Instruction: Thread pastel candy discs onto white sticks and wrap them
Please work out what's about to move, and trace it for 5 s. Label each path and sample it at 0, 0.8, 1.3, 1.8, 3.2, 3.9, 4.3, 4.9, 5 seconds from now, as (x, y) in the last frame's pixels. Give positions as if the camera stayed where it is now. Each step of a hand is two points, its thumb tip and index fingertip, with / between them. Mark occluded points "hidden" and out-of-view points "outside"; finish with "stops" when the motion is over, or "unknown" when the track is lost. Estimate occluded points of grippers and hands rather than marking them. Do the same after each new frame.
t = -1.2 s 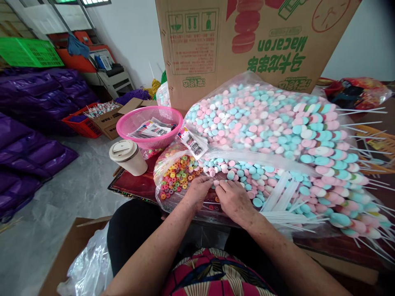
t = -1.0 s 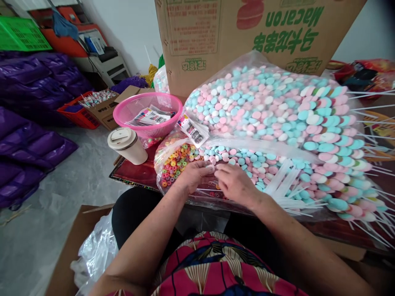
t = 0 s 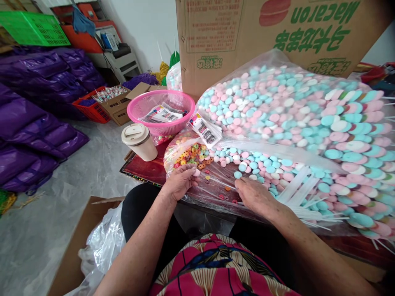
white plastic stick: hidden (233, 174) (231, 174) (232, 174) hidden (219, 189) (220, 188) (221, 188) (224, 191)
pink candy disc: (196, 173) (210, 175) (221, 175) (221, 179) (226, 192) stops
yellow candy ring: hidden hidden hidden hidden hidden hidden (213, 180) (216, 182) (222, 187)
left hand: (197, 169)/(197, 167) (212, 172)/(211, 169) (230, 179)/(229, 169) (232, 183)/(225, 176) (226, 193)/(228, 185) (195, 178)/(196, 176) (215, 180)/(213, 180) (216, 186)/(218, 183) (220, 196)/(228, 195)
right hand: (240, 190)/(238, 192) (228, 180)/(226, 181) (228, 180)/(223, 178) (224, 177)/(221, 180) (240, 199)/(231, 198) (234, 199)/(234, 210) (234, 199)/(232, 207) (235, 201)/(230, 204) (235, 200)/(230, 203)

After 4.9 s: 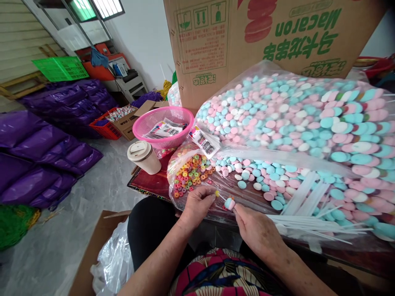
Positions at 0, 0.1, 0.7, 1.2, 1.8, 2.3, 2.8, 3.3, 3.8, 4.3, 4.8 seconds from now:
white plastic stick: (223, 199) (227, 201) (229, 199) (226, 202) (261, 189) (248, 187) (246, 189) (244, 189) (242, 187) (239, 197) (240, 198)
pink candy disc: (231, 205) (231, 205) (236, 205) (231, 206) (260, 188) (245, 185) (244, 184) (242, 184) (240, 183) (243, 200) (241, 198)
yellow candy ring: (217, 193) (223, 198) (228, 198) (223, 200) (254, 180) (241, 175) (241, 176) (239, 176) (237, 175) (235, 194) (233, 191)
blue candy disc: hidden hidden hidden hidden hidden (223, 184) (227, 184) (231, 185) (231, 184) (225, 182) (230, 185)
left hand: (217, 197)/(220, 194) (222, 208)/(230, 206) (210, 185)/(211, 189) (220, 195)/(219, 194) (229, 177)/(229, 173) (227, 183)/(226, 184) (236, 191)/(239, 182) (237, 189)/(237, 182) (236, 188)/(232, 181) (226, 186)/(225, 177) (226, 190)/(231, 181)
right hand: (238, 212)/(234, 215) (239, 211)/(234, 214) (240, 209)/(239, 217) (237, 212)/(234, 216) (258, 192)/(255, 196) (243, 189)/(243, 188) (239, 192)/(240, 189) (239, 189)/(238, 191) (240, 188)/(240, 196) (247, 207)/(242, 211) (246, 207)/(241, 210)

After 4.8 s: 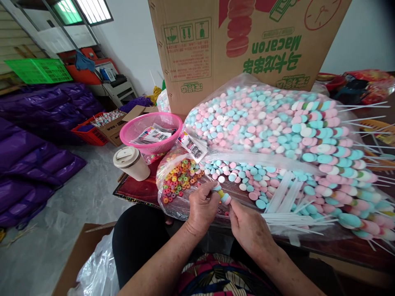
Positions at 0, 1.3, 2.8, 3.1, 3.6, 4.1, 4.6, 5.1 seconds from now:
white plastic stick: (227, 200) (234, 204) (225, 211) (225, 211) (226, 211) (235, 204) (232, 209) (230, 209)
pink candy disc: (228, 201) (234, 203) (225, 212) (226, 212) (227, 212) (236, 204) (233, 210) (231, 210)
yellow candy ring: (221, 194) (230, 199) (220, 207) (220, 207) (221, 207) (231, 199) (227, 205) (225, 205)
blue candy disc: (217, 188) (228, 196) (217, 205) (217, 204) (218, 204) (228, 196) (224, 202) (222, 202)
orange candy ring: hidden hidden (211, 201) (211, 200) (217, 196) (222, 191) (219, 197) (216, 197)
left hand: (214, 193)/(218, 184) (187, 190)/(188, 187) (200, 199)/(204, 199) (204, 198)/(208, 200) (211, 201)/(214, 204) (201, 193)/(203, 189) (210, 195)/(211, 194) (210, 195)/(213, 191)
right hand: (232, 209)/(229, 212) (232, 207)/(238, 220) (228, 214)/(234, 226) (230, 214)/(232, 226) (230, 214)/(233, 227) (236, 208)/(240, 220) (235, 212)/(241, 225) (233, 213)/(239, 225)

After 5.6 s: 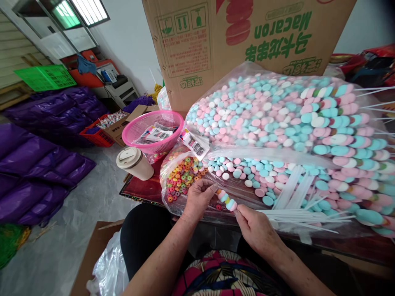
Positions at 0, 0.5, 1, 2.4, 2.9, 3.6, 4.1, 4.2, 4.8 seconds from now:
white plastic stick: (233, 206) (234, 206) (238, 196) (240, 196) (239, 194) (238, 194) (244, 196) stops
pink candy disc: (233, 206) (234, 207) (238, 196) (240, 196) (239, 194) (238, 194) (245, 196) stops
yellow candy ring: (228, 201) (231, 201) (233, 191) (236, 191) (234, 190) (234, 189) (240, 190) stops
blue candy disc: (225, 198) (229, 198) (231, 189) (233, 188) (232, 187) (233, 186) (238, 187) stops
orange candy ring: (219, 192) (222, 189) (226, 185) (228, 183) (227, 181) (230, 181) stops
left hand: (218, 185)/(216, 187) (228, 188)/(227, 193) (222, 176)/(224, 183) (226, 177)/(227, 176) (224, 180)/(226, 179) (224, 182)/(229, 178) (222, 179)/(228, 173) (222, 179)/(226, 175) (227, 186)/(230, 178)
right hand: (235, 210)/(241, 222) (236, 210)/(239, 221) (241, 197)/(240, 206) (245, 200)/(245, 209) (241, 198)/(241, 208) (241, 198)/(240, 206) (247, 198)/(246, 207) (248, 199)/(247, 208) (246, 200)/(249, 212)

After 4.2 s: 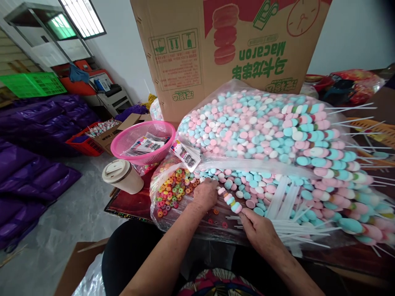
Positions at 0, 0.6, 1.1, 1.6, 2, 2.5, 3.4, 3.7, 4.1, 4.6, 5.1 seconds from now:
white plastic stick: (237, 209) (235, 210) (233, 213) (233, 210) (232, 210) (231, 210) (233, 209) (232, 209) (231, 212) (223, 210) (218, 210)
pink candy disc: (238, 209) (235, 211) (233, 213) (233, 211) (232, 211) (231, 211) (233, 210) (233, 210) (231, 212) (223, 212) (219, 212)
yellow candy ring: (233, 203) (230, 205) (228, 208) (228, 206) (227, 206) (226, 206) (228, 205) (227, 205) (226, 207) (218, 207) hidden
blue candy disc: (230, 200) (228, 201) (225, 204) (225, 202) (224, 202) (223, 202) (224, 201) (225, 201) (224, 204) (216, 203) (215, 204)
orange candy ring: (225, 194) (223, 196) (220, 198) (220, 197) (219, 196) (217, 197) (219, 195) (219, 196) (218, 198) (211, 198) hidden
pale pink candy disc: (222, 191) (218, 191) (216, 192) (214, 189) (212, 190) (210, 187) (212, 189) (213, 190) (214, 192) (208, 193) hidden
left hand: (215, 191)/(219, 187) (219, 199)/(222, 191) (218, 194)/(220, 189) (215, 188)/(216, 184) (217, 190)/(215, 186) (212, 186)/(211, 184) (215, 191)/(213, 187) (216, 192)/(215, 188) (214, 198)/(217, 192) (207, 186)/(209, 185) (212, 188)/(214, 195)
right hand: (240, 212)/(240, 222) (238, 214)/(241, 227) (236, 217)/(235, 227) (236, 215)/(235, 224) (235, 216)/(233, 223) (235, 216)/(237, 227) (235, 214)/(235, 224) (236, 215)/(234, 223) (233, 215)/(233, 226) (225, 214)/(223, 223) (222, 219)/(215, 221)

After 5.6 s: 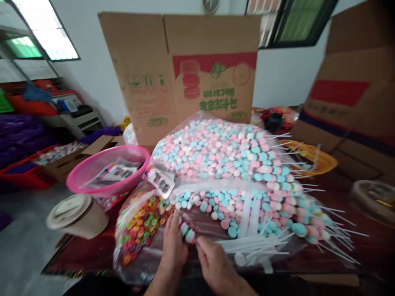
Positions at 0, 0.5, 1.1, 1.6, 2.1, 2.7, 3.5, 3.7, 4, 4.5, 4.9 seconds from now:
white plastic stick: (191, 238) (196, 226) (271, 132) (268, 132) (268, 132) (268, 132) (268, 132) (268, 132) hidden hidden hidden
pink candy disc: (192, 238) (197, 226) hidden hidden hidden hidden hidden hidden hidden hidden hidden
blue candy disc: (185, 229) (189, 221) hidden hidden hidden hidden hidden hidden hidden hidden hidden
white plastic stick: hidden hidden hidden hidden hidden hidden (210, 209) (199, 201) (185, 215) (183, 226) (185, 232)
blue candy disc: hidden hidden hidden hidden hidden (192, 219) (183, 225) (175, 225) (178, 226) (180, 230) (173, 230)
blue candy disc: hidden hidden hidden hidden hidden hidden hidden hidden (189, 222) (181, 228) (173, 227)
left hand: (184, 207)/(183, 213) (182, 206)/(182, 208) (175, 223)/(175, 219) (177, 226)/(178, 223) (189, 203)/(190, 200) (193, 221)/(193, 218) (188, 223)/(184, 223) (180, 224)/(177, 225) (182, 225)/(182, 224) (182, 235)/(183, 231) (176, 230)/(175, 227)
right hand: (201, 243)/(195, 251) (212, 221)/(207, 228) (252, 155)/(265, 173) (234, 232)/(231, 237) (260, 226)/(263, 234) (259, 223)/(257, 227) (222, 214)/(219, 216) (207, 207)/(206, 208) (191, 224)/(194, 228) (187, 232)/(182, 234) (197, 238)/(185, 231)

